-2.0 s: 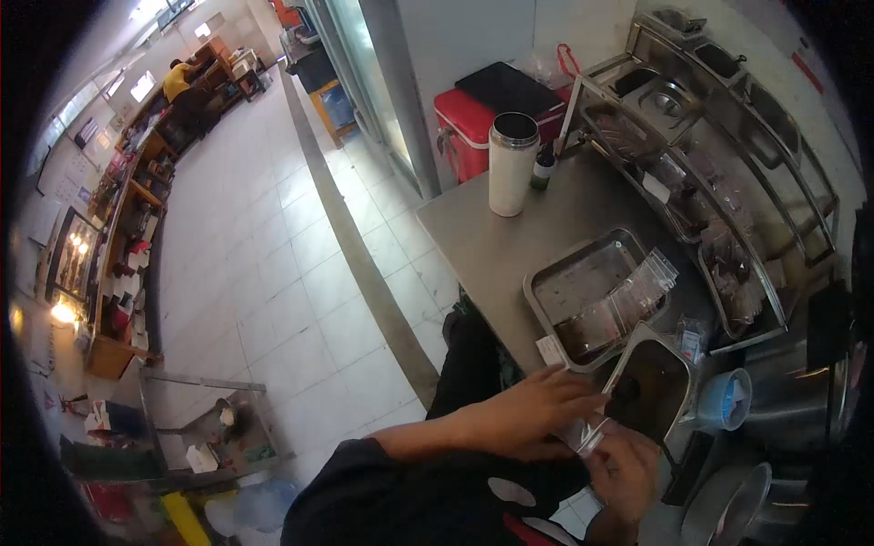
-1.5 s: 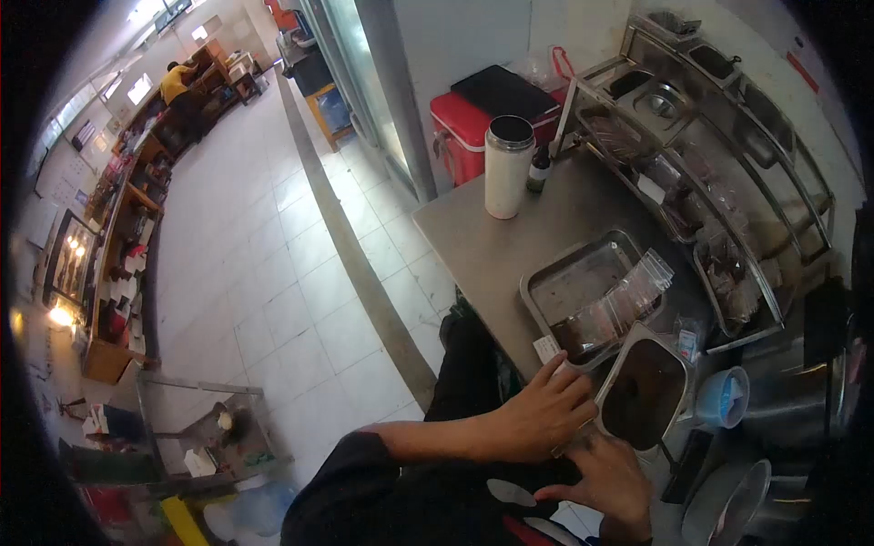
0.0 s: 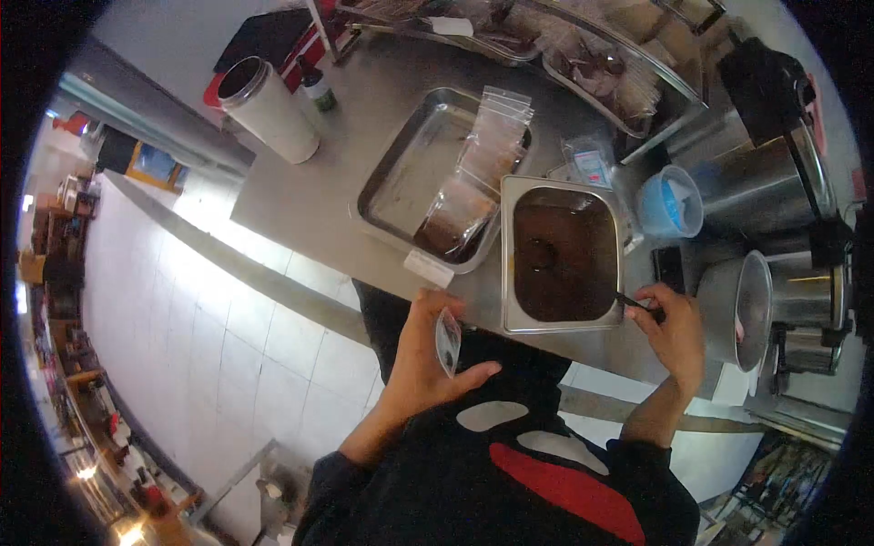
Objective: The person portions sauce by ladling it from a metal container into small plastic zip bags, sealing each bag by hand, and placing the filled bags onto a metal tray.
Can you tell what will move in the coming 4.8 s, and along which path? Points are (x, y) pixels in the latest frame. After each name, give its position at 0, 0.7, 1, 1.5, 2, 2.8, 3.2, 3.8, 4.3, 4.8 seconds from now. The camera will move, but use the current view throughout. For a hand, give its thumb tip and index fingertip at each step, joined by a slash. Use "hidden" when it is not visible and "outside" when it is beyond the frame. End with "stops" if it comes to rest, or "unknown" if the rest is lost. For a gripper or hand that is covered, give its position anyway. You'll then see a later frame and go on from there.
black ladle: (595, 284) (593, 299) (594, 299) (595, 293) (593, 294) (593, 291) (611, 282) (605, 277) (614, 279) (606, 271)
small clear zip bag: (448, 341) (450, 333) (477, 311) (486, 301) (489, 300) (491, 294) (505, 285) (498, 278) (504, 285) (500, 287)
left hand: (495, 370)/(454, 304) (495, 338)/(469, 314) (522, 323)/(499, 286) (526, 304)/(506, 286) (523, 301)/(509, 285) (525, 297)/(508, 278) (532, 289)/(515, 267) (518, 285)/(486, 242) (518, 293)/(485, 254) (524, 292)/(487, 240)
right hand: (630, 317)/(640, 299) (632, 304)/(638, 295) (632, 308)/(638, 302) (632, 302)/(640, 299) (630, 304)/(638, 301) (631, 304)/(637, 302) (651, 296)/(656, 293) (660, 309)/(671, 300) (665, 329)/(680, 310) (652, 315)/(663, 296)

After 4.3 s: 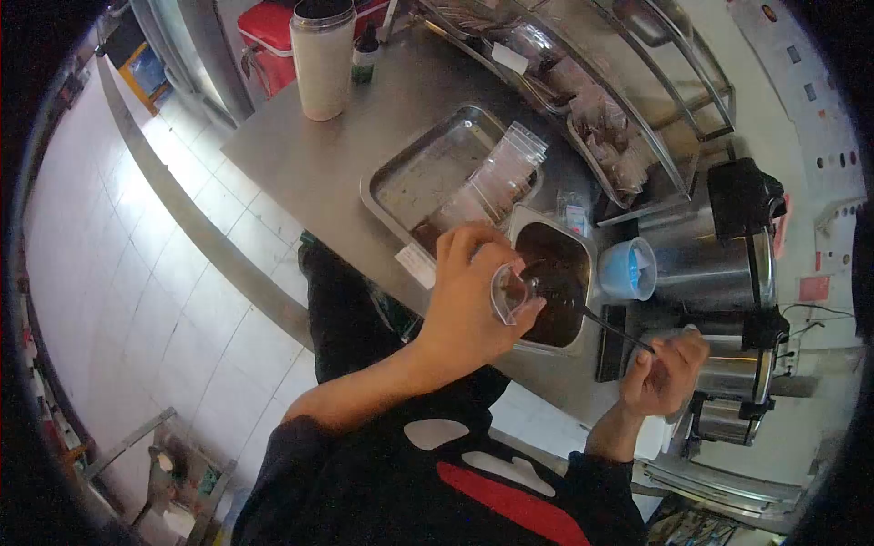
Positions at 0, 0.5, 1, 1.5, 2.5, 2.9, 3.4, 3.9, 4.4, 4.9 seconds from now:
black ladle: (591, 314) (579, 307) (583, 306) (566, 316) stops
small clear zip bag: (511, 295) (505, 296) (509, 291) (461, 310) (514, 359) (453, 275) (483, 133) (489, 123) stops
left hand: (523, 304)/(511, 262) (528, 305)/(513, 251) (530, 300)/(520, 254) (475, 317)/(501, 239) (512, 376)/(511, 366) (446, 233)/(443, 239) (490, 109)/(484, 105) (395, 89)/(395, 82) (335, 320)/(310, 300) (333, 288)/(309, 275)
right hand: (644, 351)/(655, 340) (632, 342)/(637, 331) (634, 335)/(637, 328) (595, 338)/(605, 331) (519, 370)/(544, 343) (569, 369)/(587, 359) (602, 385)/(614, 379) (664, 380)/(653, 376) (636, 279)/(639, 268) (664, 289)/(665, 287)

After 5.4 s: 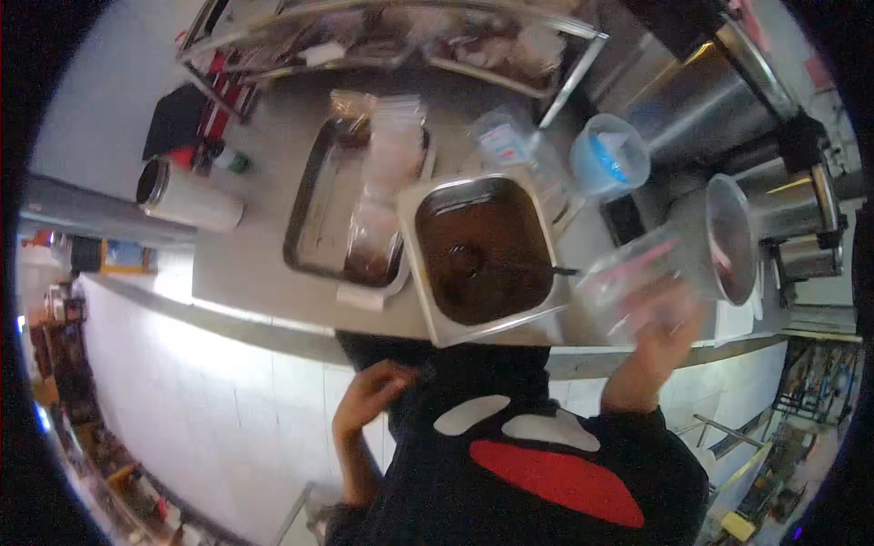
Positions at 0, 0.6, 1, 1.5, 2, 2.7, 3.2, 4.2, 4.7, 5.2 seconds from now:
small clear zip bag: (632, 284) (440, 395) (423, 399) (395, 380) (409, 366) (403, 360) (403, 379) (418, 377) (407, 386) (366, 379)
left hand: (405, 387)/(409, 376) (417, 390)/(408, 384) (405, 390)/(394, 384) (374, 374)/(351, 377) (410, 404)/(397, 396) (412, 396)/(399, 391) (393, 396)/(370, 398) (417, 397)/(404, 348) (408, 395)/(395, 357) (400, 370)/(366, 350)
right hand: (625, 313)/(634, 309) (462, 395)/(461, 383) (442, 404)/(435, 385) (443, 403)/(436, 395) (416, 404)/(431, 397) (416, 393)/(429, 388) (422, 371)/(422, 361) (426, 455)/(409, 404) (426, 454)/(409, 407) (582, 282)/(613, 215)

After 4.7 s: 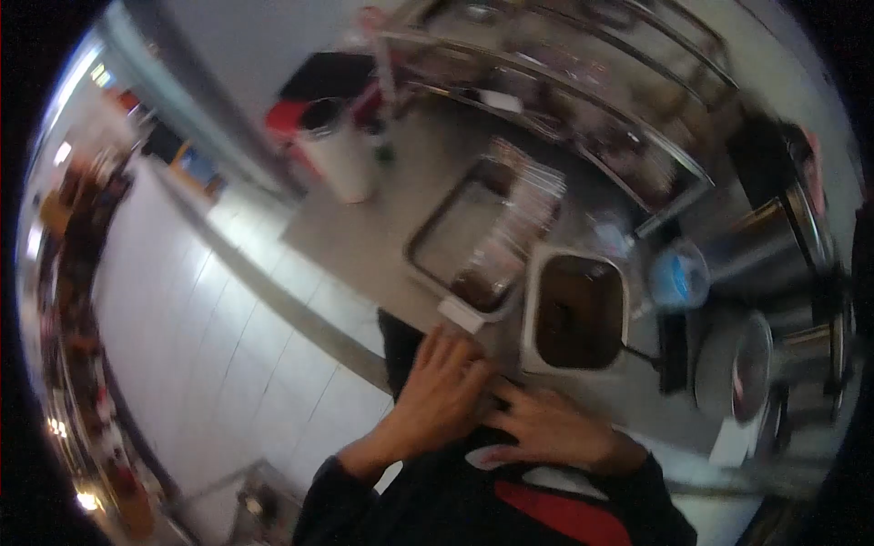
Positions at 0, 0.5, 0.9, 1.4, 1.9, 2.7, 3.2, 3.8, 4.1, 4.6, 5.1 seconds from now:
black ladle: (608, 339) (608, 339) (600, 325) (600, 350) (606, 357) (615, 350) (634, 339) (626, 337) (629, 343) (621, 346) (618, 325)
small clear zip bag: (489, 397) (462, 378) (452, 372) (463, 373) (501, 360) (514, 351) (532, 343) (558, 333) stops
left hand: (480, 407)/(495, 368) (492, 381)/(479, 353) (488, 378)/(467, 351) (497, 381)/(481, 356) (531, 367)/(517, 346) (539, 357)/(527, 337) (557, 348)/(549, 327) (575, 335)/(562, 296) (562, 339)/(552, 301) (553, 340)/(542, 303) (559, 333)/(537, 290)
right hand: (483, 460)/(478, 417) (643, 359)/(681, 315) (623, 337)/(624, 322) (632, 357)/(634, 347) (637, 368)/(643, 362) (646, 363)/(653, 359) (665, 353)/(670, 352) (670, 353)/(679, 350) (672, 364)/(683, 357) (661, 364)/(673, 355) (652, 351)/(660, 346)

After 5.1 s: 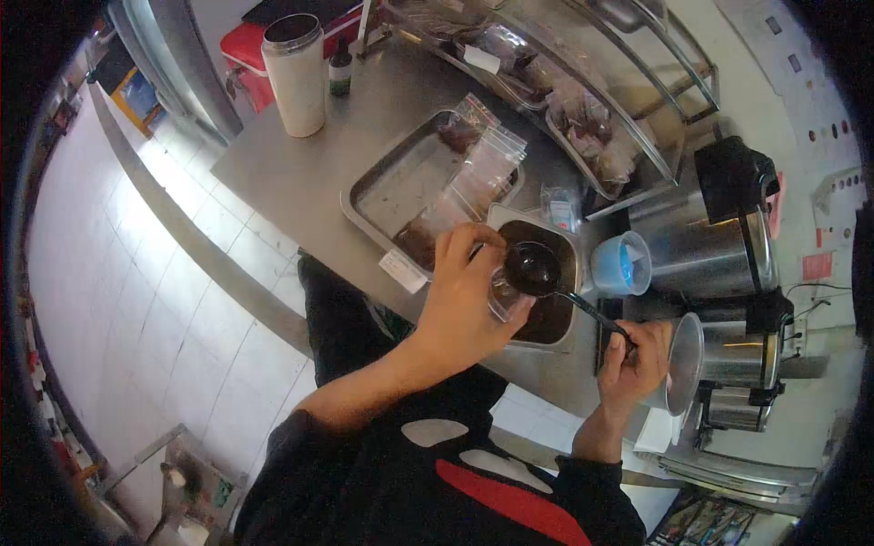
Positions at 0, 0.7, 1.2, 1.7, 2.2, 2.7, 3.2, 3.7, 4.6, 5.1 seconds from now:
black ladle: (576, 300) (556, 312) stops
small clear zip bag: (508, 298) (425, 292) (476, 364) (502, 346) (524, 337) (428, 172) (468, 131) stops
small clear zip bag: hidden hidden hidden hidden hidden hidden (634, 266) (644, 270) (648, 304) (497, 354)
left hand: (519, 300)/(502, 251) (459, 313)/(466, 264) (491, 372)/(495, 268) (488, 346)/(481, 333) (521, 351)/(503, 343) (413, 143)/(413, 144) (456, 111)/(453, 104) (433, 133)/(431, 126) (445, 340)/(450, 316) (479, 373)/(480, 352)
right hand: (613, 330)/(620, 326) (602, 315)/(612, 308) (513, 359)/(541, 339) (508, 347)/(532, 318) (540, 371)/(557, 351) (627, 271)/(628, 263) (641, 277)/(644, 277) (651, 268)/(661, 273) (645, 314)/(643, 315) (499, 369)/(511, 342)

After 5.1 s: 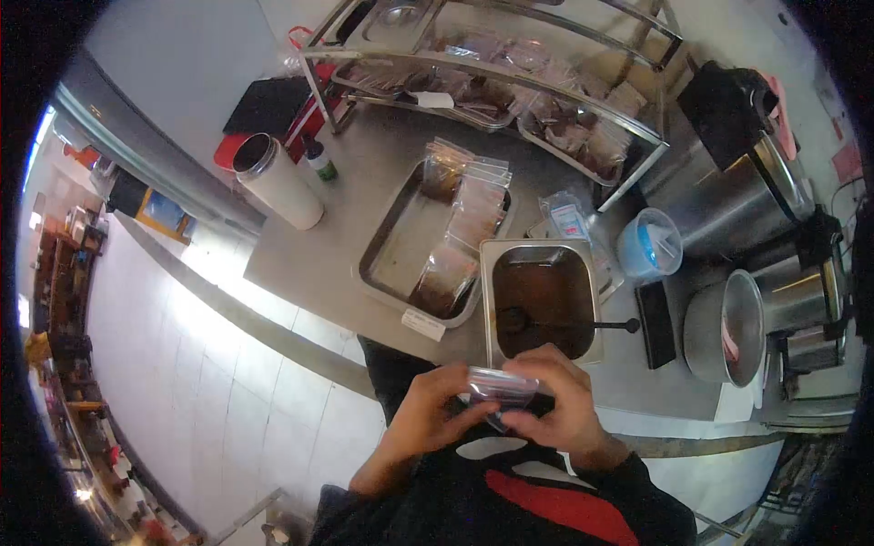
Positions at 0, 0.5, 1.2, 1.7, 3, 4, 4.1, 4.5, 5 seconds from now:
small clear zip bag: (501, 389) (489, 387) (507, 346) (482, 377) (465, 408) (470, 396) (467, 392) (433, 384) (447, 381)
left hand: (492, 407)/(487, 389) (467, 383)/(459, 371) (486, 397)/(480, 383) (470, 408)/(470, 398) (474, 421)/(484, 370) (475, 401)/(478, 369) (472, 396)/(473, 368) (461, 387)/(435, 361) (473, 389)/(448, 364)
right hand: (502, 403)/(507, 378) (514, 402)/(518, 393) (492, 403)/(512, 397) (483, 414)/(489, 406) (475, 449)/(476, 415) (481, 470)/(476, 410) (480, 467)/(475, 408) (620, 319)/(642, 281) (595, 319)/(593, 314)

